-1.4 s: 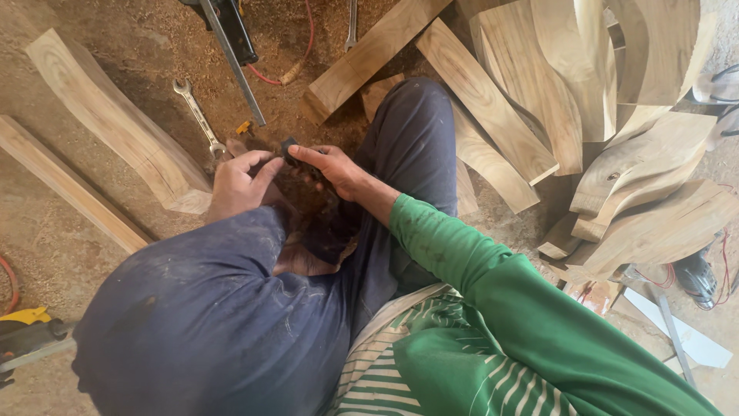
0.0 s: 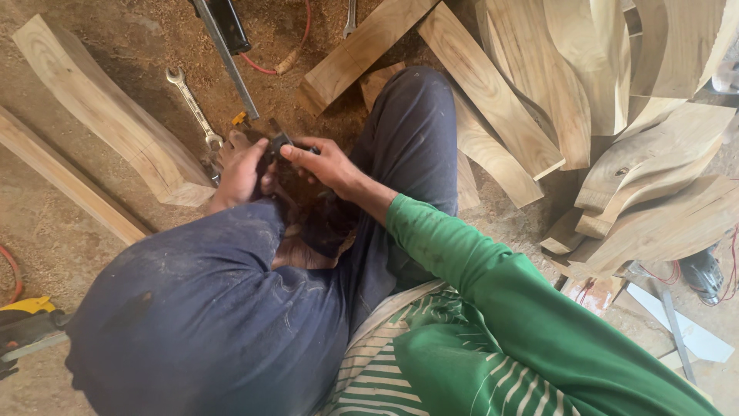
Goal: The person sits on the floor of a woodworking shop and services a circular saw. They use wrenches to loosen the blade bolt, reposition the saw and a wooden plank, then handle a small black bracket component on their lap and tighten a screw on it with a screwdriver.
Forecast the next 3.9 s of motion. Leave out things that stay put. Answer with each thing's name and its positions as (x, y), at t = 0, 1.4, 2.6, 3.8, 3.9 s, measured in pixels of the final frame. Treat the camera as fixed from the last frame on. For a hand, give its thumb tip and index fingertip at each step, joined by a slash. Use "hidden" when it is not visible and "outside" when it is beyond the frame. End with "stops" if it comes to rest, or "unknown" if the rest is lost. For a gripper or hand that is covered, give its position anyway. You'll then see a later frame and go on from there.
left hand: (260, 141)/(271, 159) (270, 143)/(275, 136) (278, 152)/(275, 138) (272, 149)/(269, 142) (279, 150)/(271, 141)
right hand: (284, 150)/(283, 151) (287, 144)/(293, 145) (294, 137)/(296, 153) stops

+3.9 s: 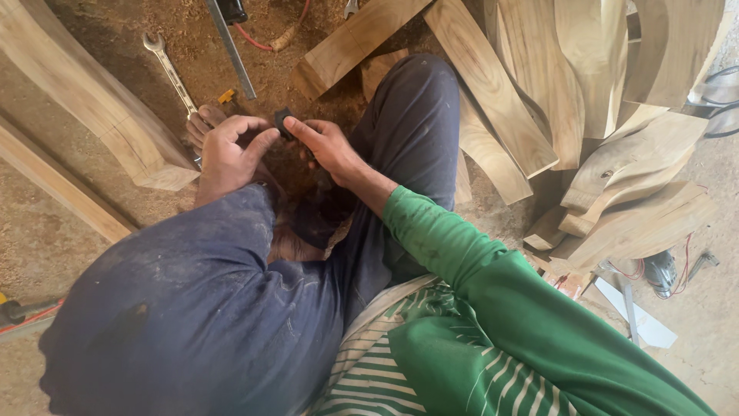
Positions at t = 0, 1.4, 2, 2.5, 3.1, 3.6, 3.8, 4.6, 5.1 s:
black bracket with bent metal rod: (283, 120) (283, 117) (280, 121) (281, 118) (283, 119) (285, 117) (282, 107) (283, 94) (283, 94)
black bracket with square hole and metal rod: hidden hidden hidden hidden hidden (307, 149) (303, 134) (311, 132) (354, 163)
screw with black knob: hidden hidden hidden (261, 129) (267, 129) (255, 119) (247, 119) (296, 186) (354, 266)
left hand: (274, 135)/(264, 125) (270, 134)/(269, 119) (260, 126)/(268, 129) (248, 119)/(263, 128) (268, 133)/(269, 131) (249, 124)/(257, 130) (243, 128)/(251, 132) (256, 153)/(253, 152) (355, 265)/(341, 264)
right hand: (291, 121)/(288, 138) (293, 117)/(287, 136) (289, 120)/(288, 138) (290, 118)/(289, 131) (294, 116)/(290, 137) (294, 109)/(291, 135) (292, 91)/(286, 125) (308, 80)/(287, 113) (358, 117)/(330, 148)

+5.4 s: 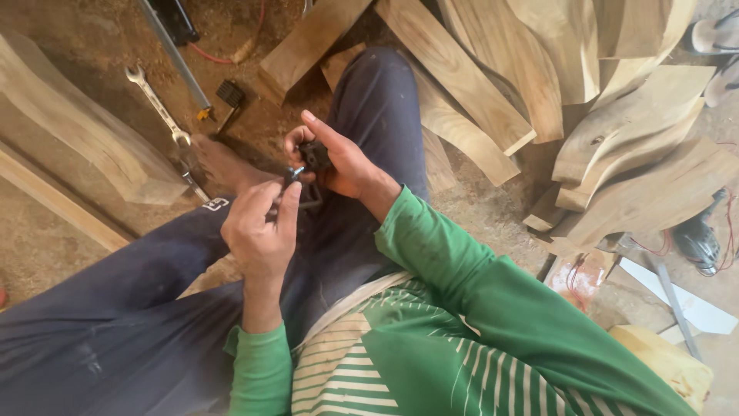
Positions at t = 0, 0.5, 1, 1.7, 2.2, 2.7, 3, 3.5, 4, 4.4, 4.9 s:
black bracket with square hole and metal rod: (313, 156) (296, 153) (294, 153) (291, 154) (287, 157) stops
screw with black knob: (292, 174) (281, 166) (281, 166) (281, 167) (277, 161) stops
left hand: (295, 187)/(282, 189) (284, 176)/(271, 181) (286, 175)/(274, 177) (288, 176)/(278, 172) (277, 168)/(269, 156) (277, 175)/(261, 151) (279, 175)/(255, 156) (277, 169)/(262, 153) (268, 176)/(249, 154) (280, 177)/(260, 158) (280, 175)/(260, 156)
right hand: (308, 114)/(293, 151) (288, 115)/(276, 146) (286, 115)/(274, 150) (281, 120)/(271, 154) (274, 124)/(271, 156) (278, 119)/(271, 151) (277, 119)/(270, 150) (274, 122)/(268, 149) stops

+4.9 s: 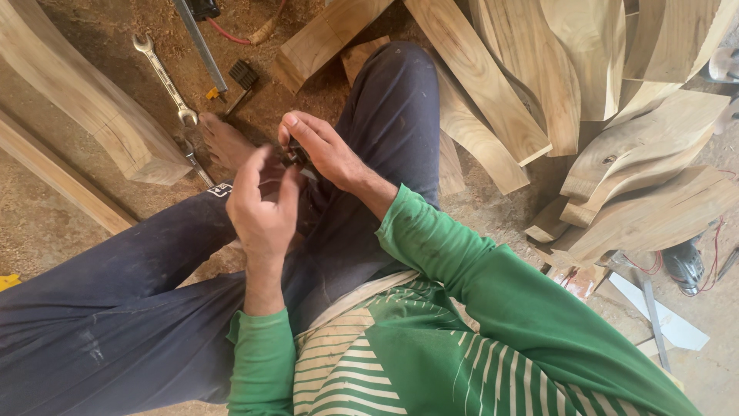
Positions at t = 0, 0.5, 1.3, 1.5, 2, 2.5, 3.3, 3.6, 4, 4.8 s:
black bracket with square hole and metal rod: (299, 151) (300, 156) (310, 158) (317, 159) (314, 167) (318, 164) (319, 163) (318, 163) (320, 160) (316, 154)
screw with black knob: (291, 159) hidden hidden hidden hidden (307, 174) (307, 175) (307, 175) (307, 175) hidden
left hand: (294, 170)/(276, 149) (295, 170)/(281, 156) (299, 180)/(292, 166) (289, 172)/(294, 163) (288, 172)/(307, 177) (314, 183)/(299, 167) (293, 178)/(303, 171) (307, 182)/(294, 170) (315, 181)/(288, 171) (293, 175)/(295, 164)
right hand: (290, 117)/(282, 142) (296, 114)/(279, 138) (320, 130)/(302, 121) (327, 129)/(309, 116) (327, 157)/(310, 134) (329, 148)/(314, 130) (330, 147)/(316, 131) (329, 148)/(315, 134) (329, 142)/(316, 129) (316, 118)/(306, 127)

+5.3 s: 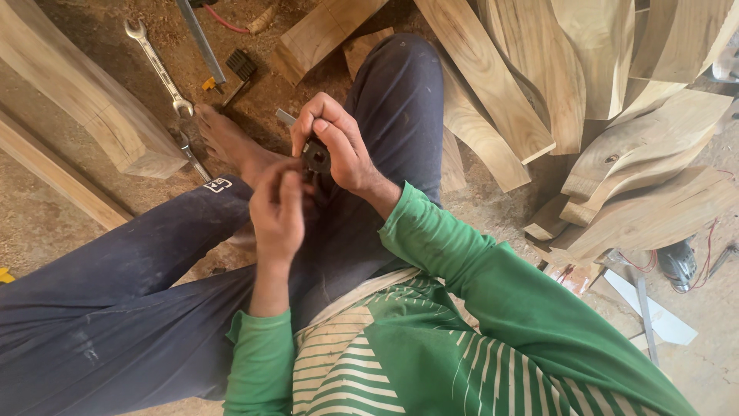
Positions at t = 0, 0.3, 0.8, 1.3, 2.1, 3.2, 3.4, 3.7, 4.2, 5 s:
black bracket with square hole and metal rod: (316, 156) (315, 159) (316, 160) (315, 161) (316, 164) (324, 167) (323, 165) (323, 166) (311, 155) (298, 132)
left hand: (300, 175)/(304, 168) (308, 180)/(295, 169) (284, 172)/(321, 188) (319, 181)/(299, 172) (312, 183)/(304, 174) (312, 183)/(323, 182) (316, 184)/(317, 180) (315, 184)/(321, 182) (301, 175)/(312, 183) (293, 177)/(272, 168)
right hand: (317, 122)/(308, 131) (315, 127)/(305, 133) (316, 127)/(307, 134) (314, 130)/(303, 137) (318, 137)/(299, 137) (332, 137)/(302, 146) (334, 133)/(302, 143) (334, 130)/(304, 139) (315, 121)/(292, 133) (292, 133)/(286, 130)

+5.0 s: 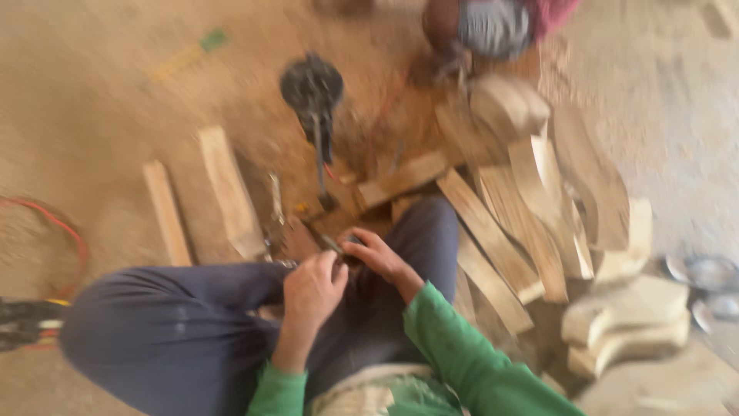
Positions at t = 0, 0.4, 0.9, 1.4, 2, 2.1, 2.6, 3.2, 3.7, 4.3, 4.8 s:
black bracket with bent metal rod: (328, 203) (328, 203) (328, 203) (328, 203) (328, 203) (328, 203) (331, 200) (333, 150) (429, 207) (407, 222) (403, 223)
black bracket with square hole and metal rod: (350, 246) (401, 215) (379, 218) (382, 218) (382, 214) (378, 219) (339, 246) (337, 228) hidden hidden hidden
small yellow knob: (300, 209) (300, 209) (300, 209) (300, 209) (300, 209) hidden hidden hidden hidden (358, 206) hidden
left hand: (346, 261)/(333, 253) (90, 236)/(91, 222) (302, 195)/(278, 171) (286, 208)/(271, 200) (301, 220)/(292, 212) (301, 214)/(291, 209) (326, 223)/(321, 221) (306, 176)/(311, 178) (387, 217)/(374, 210) (378, 206)/(402, 177) (377, 232)/(391, 217)
right hand: (346, 245)/(341, 244) (386, 225)/(389, 209) (367, 230)/(365, 215) (369, 230)/(368, 215) (368, 226)/(366, 213) (366, 227)/(363, 222) (330, 254)/(344, 242) (321, 230)/(327, 220) (396, 227)/(413, 194) (396, 255)/(391, 210) (382, 259)/(385, 212)

